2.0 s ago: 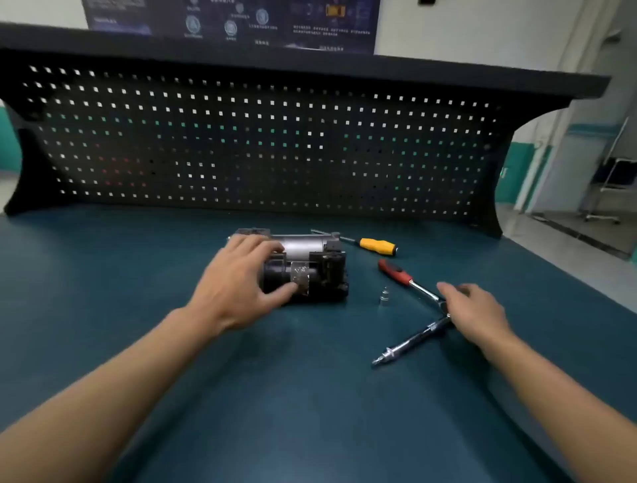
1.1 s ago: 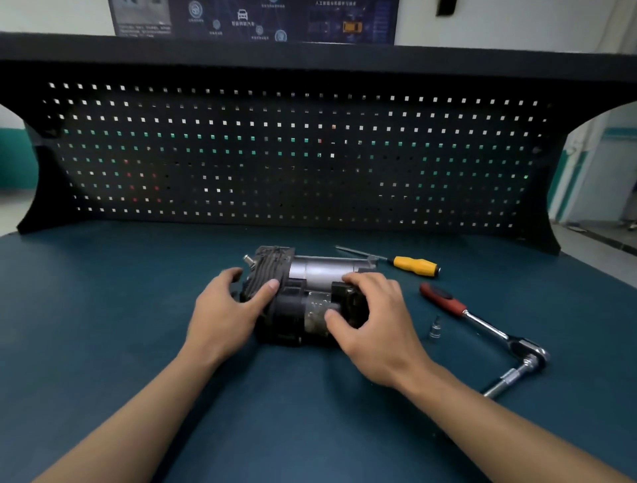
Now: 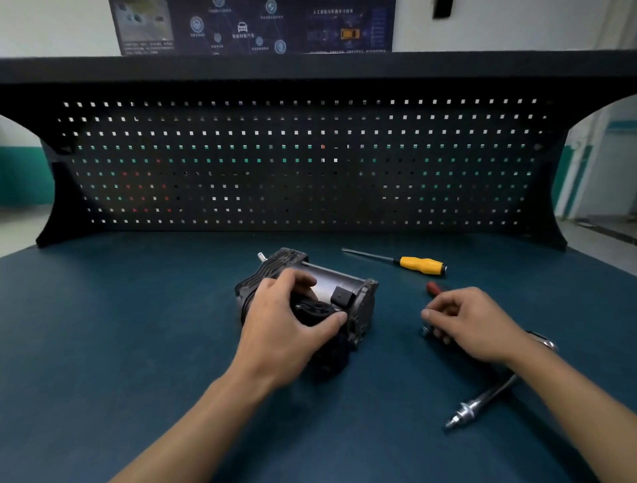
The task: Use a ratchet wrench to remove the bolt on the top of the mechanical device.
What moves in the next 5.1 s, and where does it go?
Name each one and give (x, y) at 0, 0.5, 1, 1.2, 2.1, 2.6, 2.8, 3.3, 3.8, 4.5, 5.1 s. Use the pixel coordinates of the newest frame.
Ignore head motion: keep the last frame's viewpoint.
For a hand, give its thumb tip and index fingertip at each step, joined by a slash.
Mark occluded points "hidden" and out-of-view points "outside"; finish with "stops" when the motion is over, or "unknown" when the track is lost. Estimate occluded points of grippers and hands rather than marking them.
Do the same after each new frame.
red-handled ratchet wrench: (438, 291) (438, 291) (438, 291) (483, 318) (503, 263) (533, 272) (588, 249) (487, 256) (405, 269) (409, 279) (399, 280)
small chrome bit socket: (426, 330) (340, 279) (372, 320) (413, 356) hidden hidden hidden (434, 284) (405, 297) (391, 298) hidden
chrome extension bar: (485, 398) (485, 398) (485, 398) (482, 394) (468, 316) (499, 293) (476, 314) hidden hidden hidden hidden
left hand: (347, 322)/(320, 291) (331, 286)/(349, 308) (386, 322)/(384, 334) (425, 362)/(420, 370) (429, 317)/(444, 336) (493, 300)/(463, 320) (480, 317)/(450, 325) (449, 278)/(445, 272) (418, 289)/(421, 274) (405, 303)/(405, 264) (421, 284)/(420, 268)
right hand: (420, 314)/(423, 324) (360, 288)/(352, 286) (489, 303)/(512, 296) (492, 339)/(506, 335) (500, 254)/(483, 233) (522, 262)/(514, 233) (568, 245)/(574, 209) (489, 243)/(467, 261) (418, 274)/(385, 264) (421, 273)/(396, 266) (409, 279)/(387, 268)

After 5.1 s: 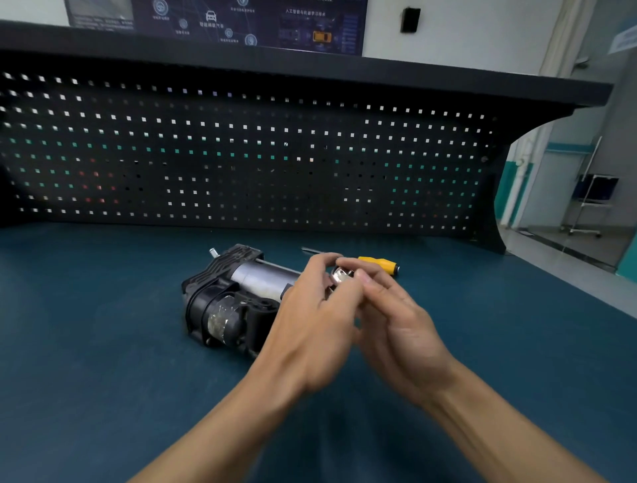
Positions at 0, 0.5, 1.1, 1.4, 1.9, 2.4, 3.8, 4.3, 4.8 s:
red-handled ratchet wrench: (341, 276) (335, 243) (326, 249) (330, 259) (334, 261) (315, 284) (319, 260) (310, 291) (336, 269)
small chrome bit socket: hidden hidden (244, 268) (245, 280) (244, 281) (241, 281) hidden hidden (246, 276)
left hand: (361, 279)/(365, 264) (261, 224)/(293, 223) (236, 214)/(277, 228) (239, 229)/(279, 237) (242, 232)/(277, 243) (245, 237)/(277, 239) (256, 243)/(274, 253) (245, 243)/(274, 258) (245, 247)/(279, 257)
right hand: (352, 275)/(332, 264) (355, 268)/(386, 211) (376, 246)/(375, 244) (382, 255)/(383, 251) (383, 254)/(387, 254) (369, 287)/(357, 293) (338, 229)/(340, 266) (316, 340)/(353, 321) (364, 300)/(340, 275)

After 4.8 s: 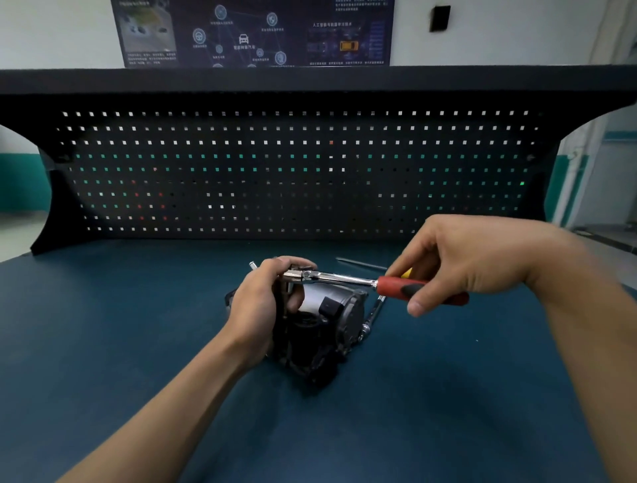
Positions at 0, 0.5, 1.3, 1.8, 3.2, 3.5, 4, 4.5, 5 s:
black and silver compressor device: (304, 327) (304, 327) (294, 329) (280, 333) stops
red-handled ratchet wrench: (374, 284) (341, 265) (321, 268) (313, 270) (293, 268) (237, 271) (277, 287) (244, 273) (231, 278)
small chrome bit socket: (286, 292) (287, 298) (313, 296) hidden (311, 303) (308, 305) (303, 298) (309, 294) (305, 293)
left hand: (284, 262)/(317, 272) (273, 253)/(308, 255) (300, 262)/(317, 239) (290, 266)/(309, 265) (291, 270)/(296, 266) (238, 283)/(221, 277) (285, 318)/(237, 310) (224, 252)/(225, 269) (189, 252)/(192, 286)
right hand: (405, 316)/(379, 290) (362, 269)/(345, 265) (312, 231)/(330, 274) (288, 257)/(298, 281) (284, 268)/(289, 286) (286, 266)/(276, 278) (305, 257)/(297, 285) (292, 253)/(317, 290) (297, 260)/(311, 287)

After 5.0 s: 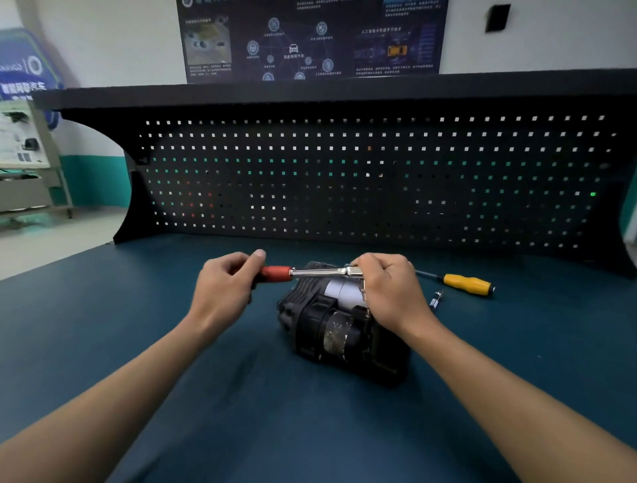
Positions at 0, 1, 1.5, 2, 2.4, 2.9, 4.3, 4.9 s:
red-handled ratchet wrench: (297, 273) (300, 259) (296, 266) (402, 326) (300, 269) (304, 254) (299, 271) (311, 270)
left hand: (260, 247)/(260, 278) (249, 233)/(257, 247) (250, 235)/(244, 266) (459, 335)/(396, 329) (257, 244)/(277, 267) (268, 219)/(263, 244) (242, 244)/(237, 263) (279, 254)/(285, 273)
right hand: (360, 260)/(370, 287) (371, 259)/(379, 287) (367, 258)/(382, 288) (373, 266)/(367, 280) (374, 258)/(390, 286) (377, 261)/(382, 290) (377, 260)/(376, 287) (373, 261)/(382, 290)

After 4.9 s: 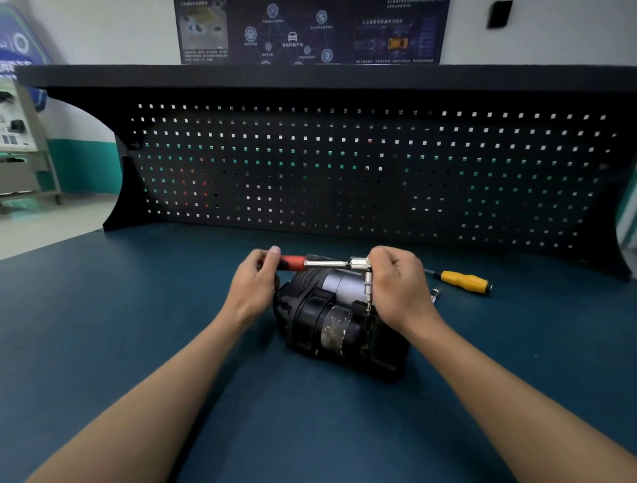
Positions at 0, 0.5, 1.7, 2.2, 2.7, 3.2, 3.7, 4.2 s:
red-handled ratchet wrench: (310, 263) (296, 254) (300, 254) (286, 275) (327, 247) (298, 262) (294, 262) (339, 253)
left hand: (276, 246)/(281, 265) (229, 227)/(232, 232) (261, 221)/(254, 258) (268, 281)/(258, 286) (296, 243)/(310, 250) (274, 271)/(272, 265) (276, 269)/(254, 265) (330, 258)/(322, 257)
right hand: (374, 255)/(383, 285) (386, 250)/(357, 266) (381, 253)/(378, 284) (374, 247)/(355, 273) (373, 253)/(383, 282) (373, 253)/(368, 283) (387, 254)/(354, 268) (367, 250)/(353, 259)

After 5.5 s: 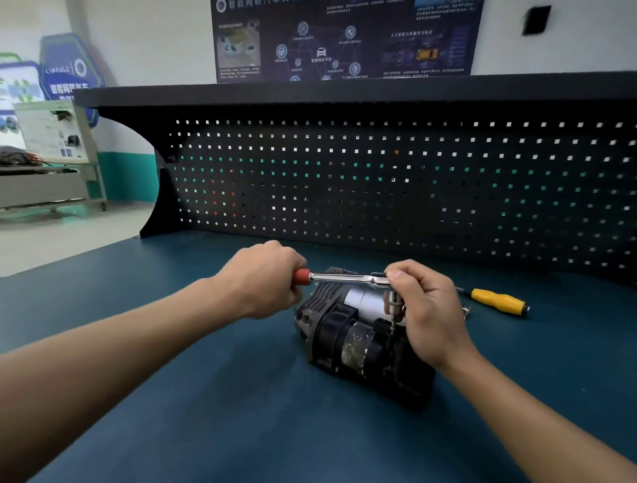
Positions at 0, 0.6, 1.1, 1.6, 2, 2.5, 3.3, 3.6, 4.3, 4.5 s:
red-handled ratchet wrench: (316, 277) (347, 262) (312, 278) (309, 283) (311, 283) (309, 288) (340, 266) (340, 268) (359, 266) (337, 258)
left hand: (299, 281)/(287, 283) (336, 266)/(330, 265) (296, 292)/(286, 273) (266, 290)/(275, 269) (262, 293)/(274, 269) (269, 301)/(272, 281) (317, 243)/(313, 242) (326, 245)/(325, 263) (317, 252)/(321, 239) (284, 242)/(298, 237)
right hand: (391, 269)/(383, 292) (391, 270)/(407, 302) (389, 271)/(391, 300) (387, 274)/(389, 302) (389, 276)/(393, 302) (396, 267)/(366, 280) (396, 268)/(395, 296) (394, 269)/(411, 303) (424, 276)/(390, 280) (422, 273)/(387, 273)

